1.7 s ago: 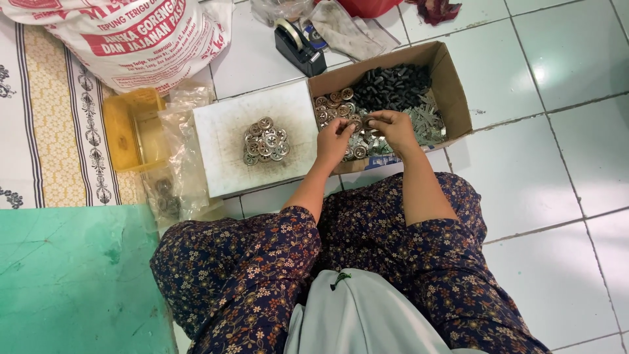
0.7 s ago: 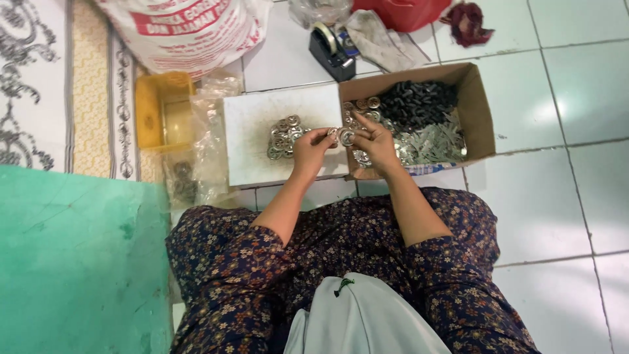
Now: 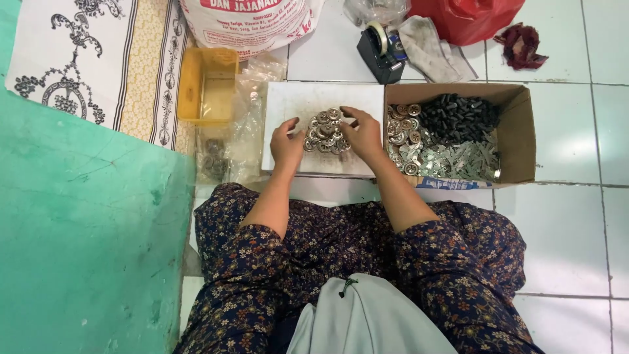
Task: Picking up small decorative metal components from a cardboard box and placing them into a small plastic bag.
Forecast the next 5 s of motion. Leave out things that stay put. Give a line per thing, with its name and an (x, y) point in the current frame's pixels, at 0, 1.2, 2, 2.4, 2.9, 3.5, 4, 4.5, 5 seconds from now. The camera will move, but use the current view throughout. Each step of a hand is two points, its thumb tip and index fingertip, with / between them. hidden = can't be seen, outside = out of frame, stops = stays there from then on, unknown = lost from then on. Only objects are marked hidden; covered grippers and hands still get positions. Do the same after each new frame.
bunch of round silver metal ornaments: hidden hidden (432, 154) (435, 148) (436, 145) (382, 137) (322, 126) (322, 127) hidden
left hand: (304, 133)/(297, 121) (402, 171)/(400, 162) (426, 157)/(425, 150) (428, 151)/(427, 142) (427, 150)/(428, 140) (374, 141)/(372, 130) (315, 134)/(311, 125) (298, 130)/(295, 115) (375, 142)/(382, 135)
right hand: (341, 126)/(341, 108) (424, 166)/(420, 160) (437, 154)/(442, 147) (445, 147)/(446, 145) (441, 150)/(445, 143) (387, 140)/(392, 131) (330, 127)/(334, 120) (339, 134)/(341, 124) (426, 151)/(428, 141)

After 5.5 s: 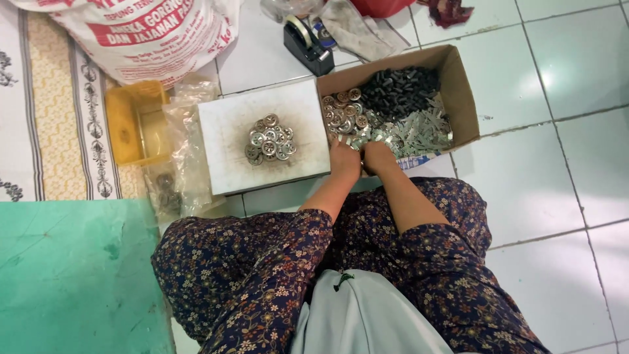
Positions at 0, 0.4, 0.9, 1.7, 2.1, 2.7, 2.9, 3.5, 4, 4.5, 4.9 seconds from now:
bunch of round silver metal ornaments: hidden hidden hidden (369, 134) (366, 134) (372, 130) (372, 129) (371, 126) (358, 127) (285, 133) (247, 130)
left hand: (344, 161)/(349, 160) (348, 161)/(350, 164) (347, 160)/(350, 163) (356, 144)/(361, 127) (364, 142)/(359, 128) (366, 138)/(363, 128) (367, 136)/(361, 129) (364, 132)/(358, 122) (354, 133)/(346, 126) (282, 138)/(271, 125) (243, 137)/(236, 130)
right hand: (367, 163)/(364, 157) (364, 160)/(364, 160) (367, 157)/(368, 159) (379, 135)/(382, 131) (373, 141)/(377, 132) (374, 135)/(380, 122) (373, 135)/(379, 122) (375, 129)/(381, 120) (363, 132)/(370, 121) (294, 134)/(298, 119) (250, 129)/(254, 116)

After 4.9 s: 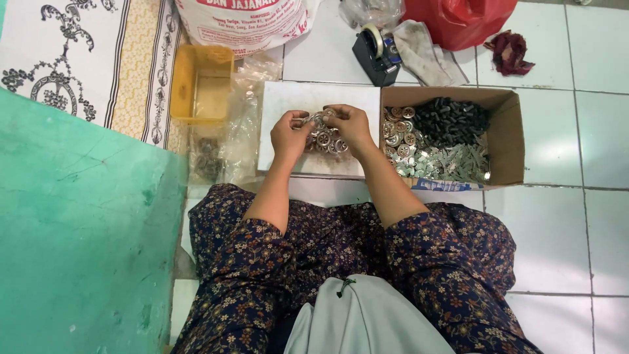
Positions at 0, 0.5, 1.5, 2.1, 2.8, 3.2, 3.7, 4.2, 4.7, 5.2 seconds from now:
bunch of round silver metal ornaments: hidden hidden hidden (416, 152) (425, 147) (421, 143) (382, 147) (323, 132) (323, 133) hidden
left hand: (311, 125)/(306, 117) (296, 126)/(295, 118) (398, 165)/(400, 144) (398, 160)/(399, 164) (422, 150)/(412, 144) (420, 150)/(411, 139) (376, 146)/(372, 142) (315, 138)/(309, 133) (308, 136)/(302, 127) (390, 155)/(393, 149)
right hand: (322, 119)/(327, 108) (358, 127)/(359, 113) (417, 160)/(414, 141) (424, 158)/(422, 153) (435, 149)/(437, 147) (429, 147)/(431, 144) (389, 148)/(392, 143) (328, 135)/(330, 125) (351, 139)/(350, 126) (422, 159)/(421, 151)

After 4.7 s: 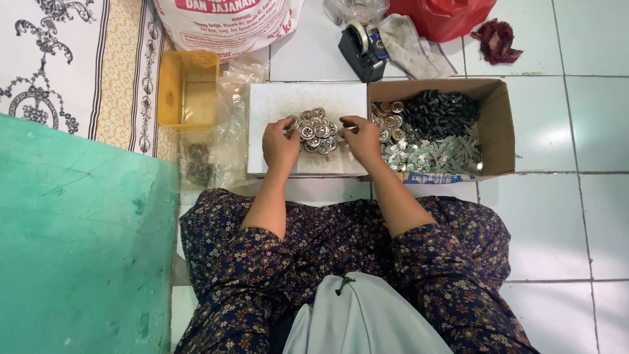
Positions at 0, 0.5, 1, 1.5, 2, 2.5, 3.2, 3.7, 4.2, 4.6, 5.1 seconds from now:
bunch of round silver metal ornaments: hidden hidden hidden hidden (408, 149) (418, 141) (421, 138) (420, 134) (412, 133) (401, 135) (347, 128)
left hand: (299, 131)/(292, 123) (382, 147)/(385, 140) (380, 162)/(384, 155) (384, 158)/(386, 163) (399, 153)/(402, 149) (408, 146)/(405, 144) (417, 139)/(411, 141) (407, 121)/(396, 129) (403, 137)/(391, 128) (394, 135)/(385, 132) (345, 130)/(337, 121)
right hand: (342, 133)/(341, 119) (416, 150)/(414, 141) (396, 161)/(395, 152) (404, 159)/(398, 157) (414, 153)/(416, 147) (421, 145)/(424, 139) (426, 136)/(425, 136) (431, 130)/(431, 133) (432, 128)/(430, 131) (415, 131)/(413, 134) (361, 121)/(361, 126)

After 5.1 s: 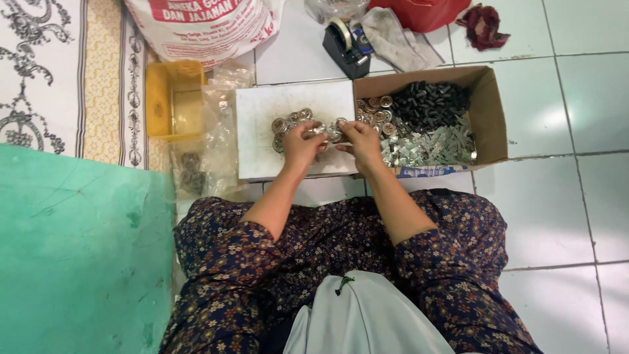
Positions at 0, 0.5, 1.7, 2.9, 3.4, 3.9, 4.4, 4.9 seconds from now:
bunch of round silver metal ornaments: (327, 131) (286, 126) hidden hidden hidden hidden hidden hidden
bunch of round silver metal ornaments: hidden hidden hidden hidden hidden hidden (388, 146) (394, 134)
left hand: (325, 134)/(317, 124) (281, 134)/(273, 123) (318, 133)/(317, 122) (369, 161)/(369, 165) (374, 155)/(375, 149) (371, 157)/(373, 165) (373, 152)/(377, 156) (391, 138)/(390, 131)
right hand: (340, 123)/(341, 128) (293, 120)/(296, 127) (381, 124)/(384, 117) (410, 151)/(407, 147) (438, 145)/(436, 133) (399, 159)/(402, 144) (391, 153)/(389, 143) (403, 138)/(404, 130)

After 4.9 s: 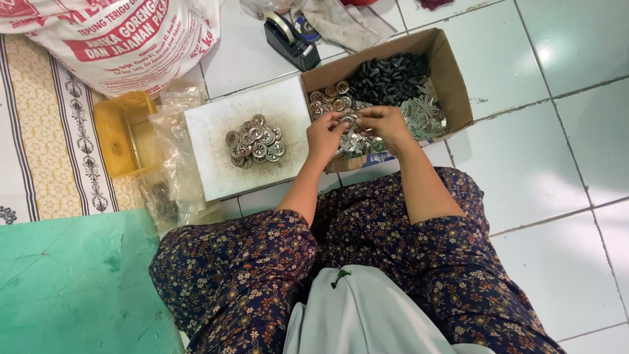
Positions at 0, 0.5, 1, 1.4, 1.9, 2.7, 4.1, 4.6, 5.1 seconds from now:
bunch of round silver metal ornaments: (349, 120) (347, 123) (340, 124) (307, 127) (244, 144) hidden hidden hidden hidden
small clear plastic bag: hidden hidden hidden hidden hidden hidden (153, 175) (197, 172) (232, 157)
left hand: (347, 125)/(344, 118) (343, 128)/(338, 119) (334, 130)/(330, 118) (302, 133)/(298, 123) (237, 150)/(233, 138) (164, 163)/(152, 153) (143, 183)/(147, 188) (209, 186)/(175, 148) (239, 172)/(231, 169)
right hand: (359, 122)/(359, 114) (359, 120)/(360, 112) (351, 127)/(354, 110) (321, 129)/(323, 114) (254, 140)/(254, 132) (192, 163)/(189, 150) (181, 199)/(178, 194) (221, 191)/(227, 181) (261, 157)/(268, 154)

